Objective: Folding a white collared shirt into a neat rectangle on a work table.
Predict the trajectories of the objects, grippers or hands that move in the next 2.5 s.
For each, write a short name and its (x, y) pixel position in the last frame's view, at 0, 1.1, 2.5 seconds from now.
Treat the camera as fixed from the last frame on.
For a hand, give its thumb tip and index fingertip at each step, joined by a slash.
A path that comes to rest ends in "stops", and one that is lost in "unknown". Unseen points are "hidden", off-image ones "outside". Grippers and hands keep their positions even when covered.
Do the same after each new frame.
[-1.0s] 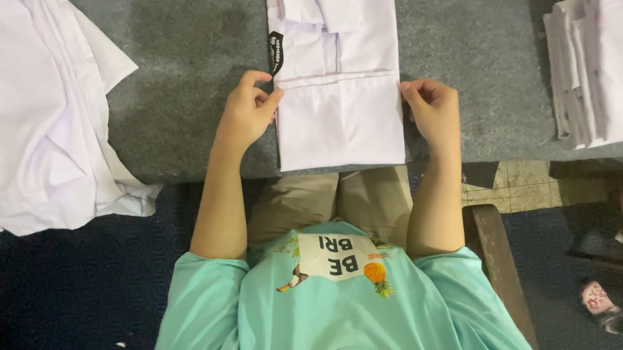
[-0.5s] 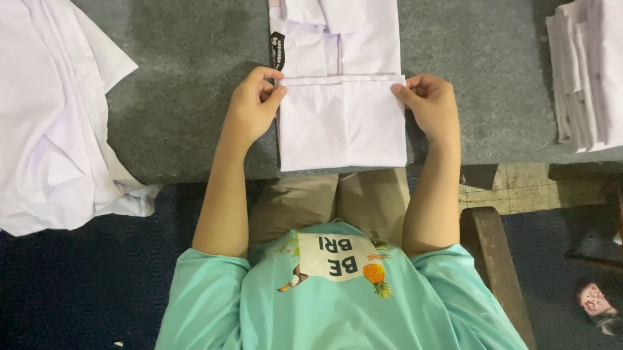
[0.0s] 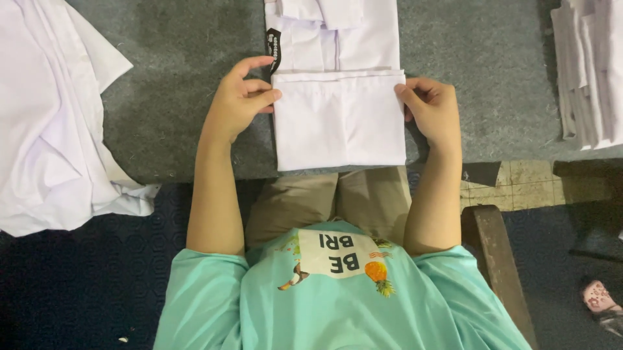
left hand: (279, 93)/(274, 63) (275, 101)/(268, 70) (272, 75)/(268, 65)
right hand: (401, 87)/(394, 94) (399, 89)/(397, 103) (402, 69)/(398, 79)

